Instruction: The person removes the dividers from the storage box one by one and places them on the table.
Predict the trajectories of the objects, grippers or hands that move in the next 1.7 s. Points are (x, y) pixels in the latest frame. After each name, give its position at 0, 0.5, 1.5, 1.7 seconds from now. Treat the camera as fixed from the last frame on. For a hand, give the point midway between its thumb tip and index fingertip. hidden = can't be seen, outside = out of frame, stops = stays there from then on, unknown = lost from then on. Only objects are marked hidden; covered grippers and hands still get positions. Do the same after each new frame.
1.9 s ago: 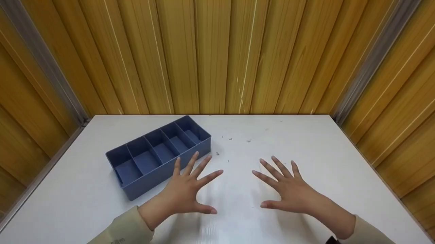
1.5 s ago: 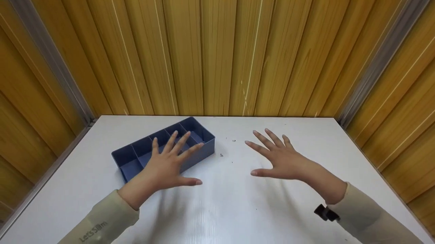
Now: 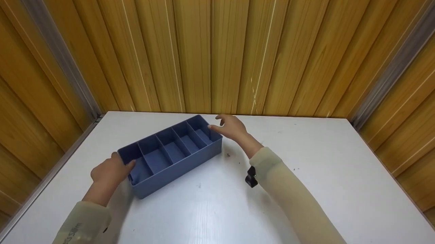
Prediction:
left hand: (126, 163) (127, 168) (130, 176) (129, 175)
right hand: (216, 125) (214, 132) (218, 134) (218, 135)

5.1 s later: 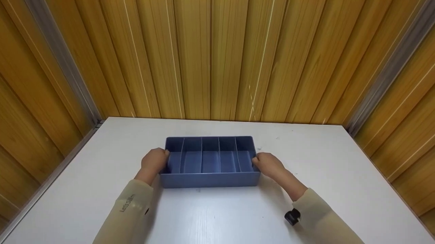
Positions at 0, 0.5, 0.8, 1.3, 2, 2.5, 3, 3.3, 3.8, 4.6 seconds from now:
blue plastic storage box: (210, 162) (217, 162) (222, 163) (229, 164) (233, 165) (236, 166) (236, 166) (237, 166) stops
left hand: (169, 157) (176, 155) (181, 157) (187, 158) (191, 157) (194, 159) stops
right hand: (260, 165) (267, 166) (273, 168) (280, 170) (285, 171) (288, 173) stops

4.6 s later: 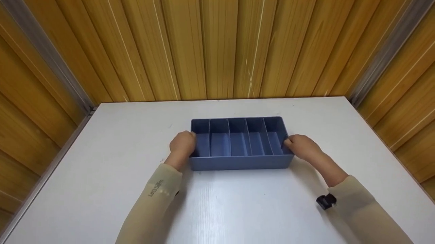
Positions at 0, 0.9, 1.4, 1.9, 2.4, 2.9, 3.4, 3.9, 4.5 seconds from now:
blue plastic divider: (267, 138) (267, 138) (267, 138) (262, 143) (262, 142) (261, 143) (258, 143) stops
right hand: (293, 147) (292, 146) (281, 139) (272, 145) (272, 144) (272, 143) (273, 142) (274, 140) (275, 138)

